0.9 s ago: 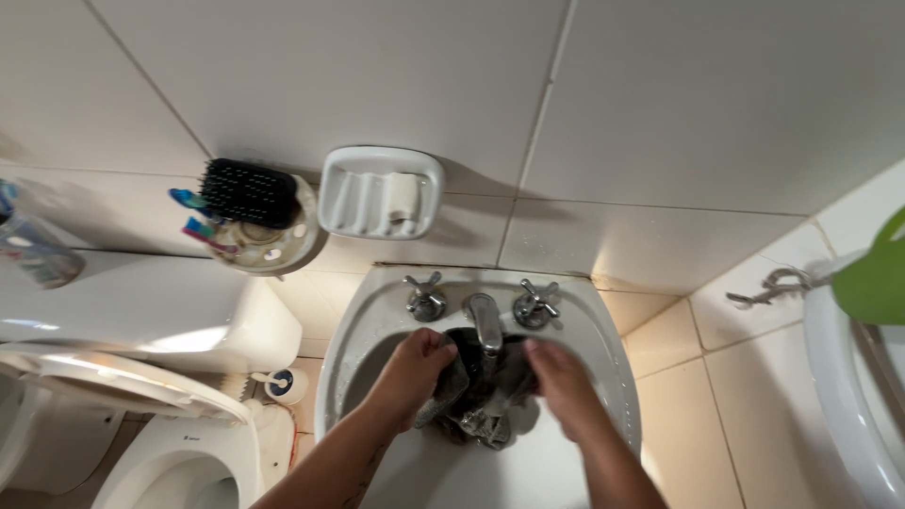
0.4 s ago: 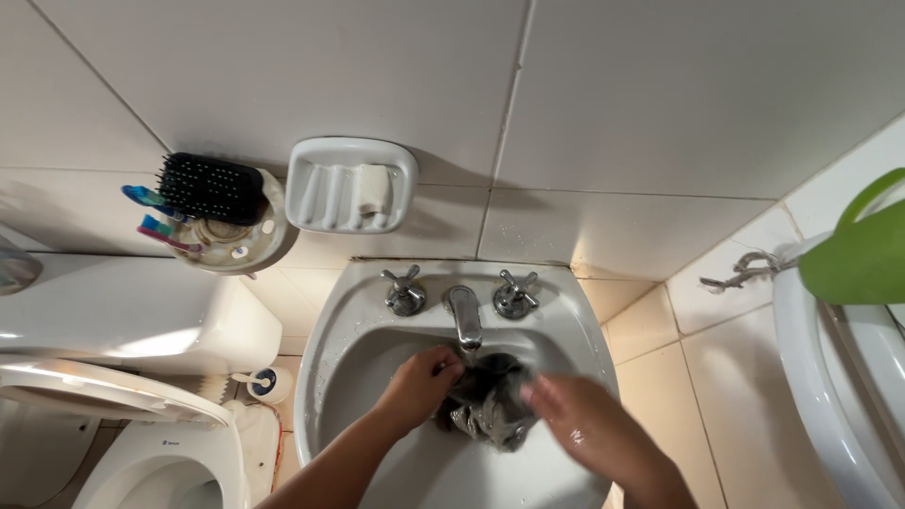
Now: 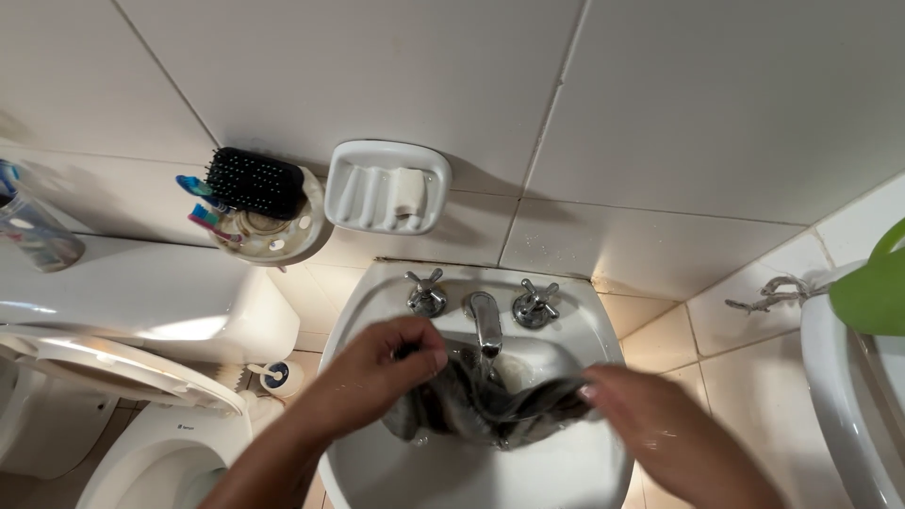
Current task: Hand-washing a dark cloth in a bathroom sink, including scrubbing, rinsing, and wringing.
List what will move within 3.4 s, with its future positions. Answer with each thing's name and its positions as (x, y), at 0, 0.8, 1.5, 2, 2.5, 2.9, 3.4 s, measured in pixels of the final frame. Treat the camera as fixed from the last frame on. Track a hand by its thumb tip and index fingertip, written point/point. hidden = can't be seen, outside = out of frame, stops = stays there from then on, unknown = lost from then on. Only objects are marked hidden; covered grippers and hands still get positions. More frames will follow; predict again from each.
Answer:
dark gray cloth: (481, 404) (432, 390) (459, 309) (449, 381) (417, 374) (518, 385) (513, 383)
left hand: (441, 356)/(435, 370) (404, 371)/(405, 378) (328, 196)/(336, 192) (396, 343)/(390, 357) (360, 345)/(373, 324) (452, 380)/(466, 356) (469, 355)/(473, 370)
right hand: (592, 393)/(574, 390) (472, 415)/(476, 394) (593, 345)/(574, 319) (516, 388)/(508, 374) (456, 360)/(460, 367) (550, 346)/(538, 364) (537, 355)/(556, 378)

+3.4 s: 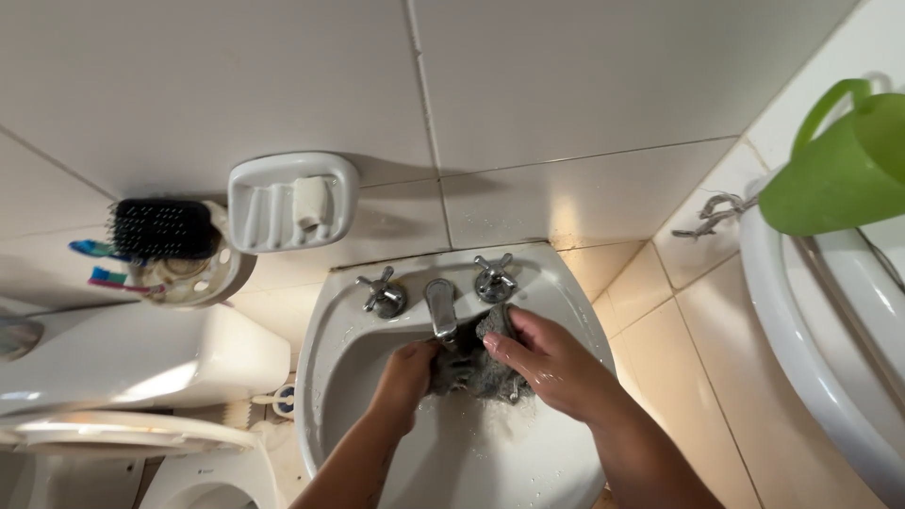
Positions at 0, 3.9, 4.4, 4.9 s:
dark gray cloth: (478, 365) (477, 399) (448, 385) (461, 365)
left hand: (437, 346)/(444, 360) (436, 377)/(436, 381) (399, 359)/(411, 354) (323, 337)/(336, 322)

